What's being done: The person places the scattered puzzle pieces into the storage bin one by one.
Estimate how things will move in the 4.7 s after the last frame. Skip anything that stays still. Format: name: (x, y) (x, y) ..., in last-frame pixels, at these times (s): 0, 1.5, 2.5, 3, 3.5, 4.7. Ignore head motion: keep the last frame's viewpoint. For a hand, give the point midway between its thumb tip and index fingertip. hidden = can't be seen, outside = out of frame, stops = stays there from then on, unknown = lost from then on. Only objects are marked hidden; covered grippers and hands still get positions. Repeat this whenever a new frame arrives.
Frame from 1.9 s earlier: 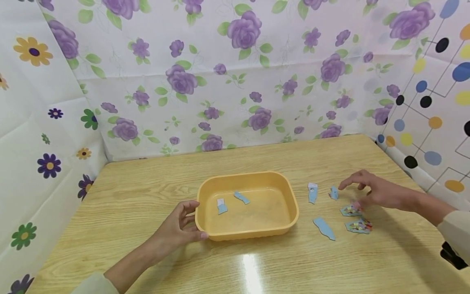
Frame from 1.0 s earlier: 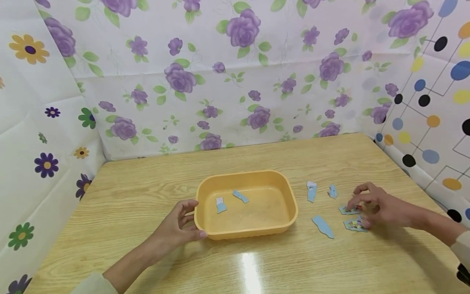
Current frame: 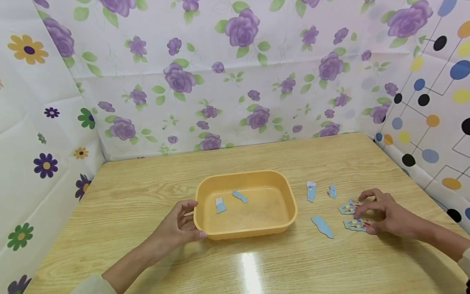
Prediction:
blue puzzle piece with colorful pattern: (357, 225) (350, 213) (333, 190) (322, 181) (310, 171) (269, 175)
right hand: (354, 222) (348, 212) (332, 188) (322, 180) (310, 171) (270, 175)

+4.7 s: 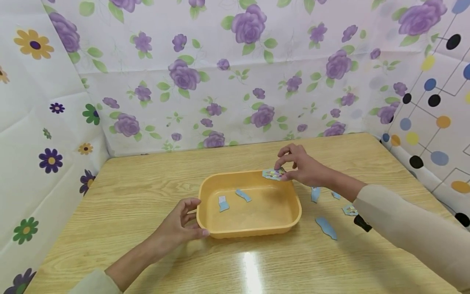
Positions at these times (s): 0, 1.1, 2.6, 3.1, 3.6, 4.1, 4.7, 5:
blue puzzle piece with colorful pattern: (274, 175) (256, 195) stops
right hand: (274, 174) (256, 180) (299, 167) (320, 172) (334, 181) (344, 194) (348, 204) (351, 206)

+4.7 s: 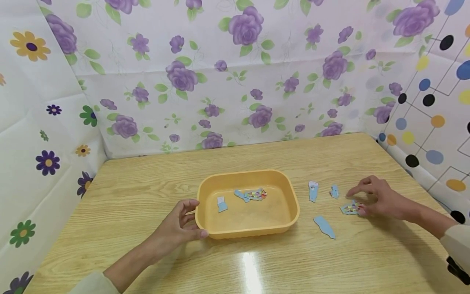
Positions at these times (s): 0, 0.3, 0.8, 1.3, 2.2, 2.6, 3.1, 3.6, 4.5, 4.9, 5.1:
blue puzzle piece with colorful pattern: (352, 208) (352, 208) (353, 208) (352, 208) (349, 210) (349, 211) (348, 211) (345, 197) (321, 177) (301, 174) (292, 175)
right hand: (346, 203) (348, 205) (349, 206) (349, 208) (348, 211) (348, 212) (348, 212) (347, 199) (322, 179) (303, 175) (294, 175)

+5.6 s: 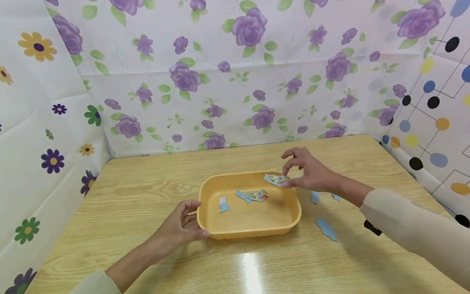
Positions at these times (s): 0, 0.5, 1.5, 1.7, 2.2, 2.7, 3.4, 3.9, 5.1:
blue puzzle piece with colorful pattern: (277, 180) (269, 189) (270, 199) stops
right hand: (279, 181) (272, 188) (275, 180) (279, 179) (294, 176) (306, 180) (324, 186) (329, 192) (331, 194)

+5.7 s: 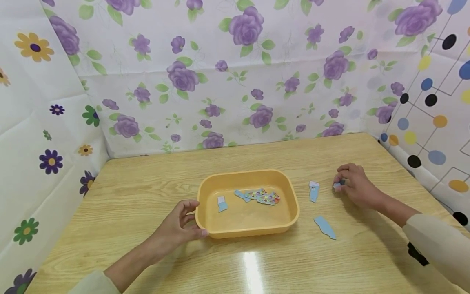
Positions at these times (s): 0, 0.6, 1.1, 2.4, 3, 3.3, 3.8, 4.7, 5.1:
small blue puzzle piece: (339, 185) (333, 173) (319, 165) (263, 190) (248, 218) stops
right hand: (330, 186) (324, 174) (312, 167) (257, 197) (239, 210) (243, 204) (261, 190) (295, 182) (302, 194)

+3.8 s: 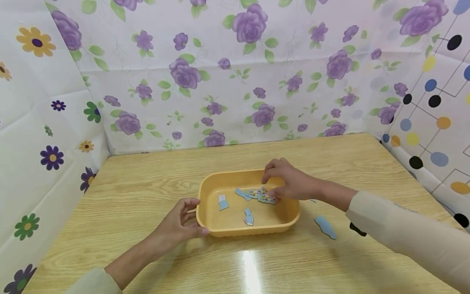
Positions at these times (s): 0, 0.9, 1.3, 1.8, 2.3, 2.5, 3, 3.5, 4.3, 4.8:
long plain blue puzzle piece: (325, 227) (325, 227) (325, 227) (325, 227) (325, 227) (326, 227) (326, 228) (325, 222) (304, 192) (282, 196)
right hand: (262, 190) (297, 182) (303, 193) (312, 213) (319, 225) (320, 227) (320, 227) (318, 221) (298, 194) (278, 196)

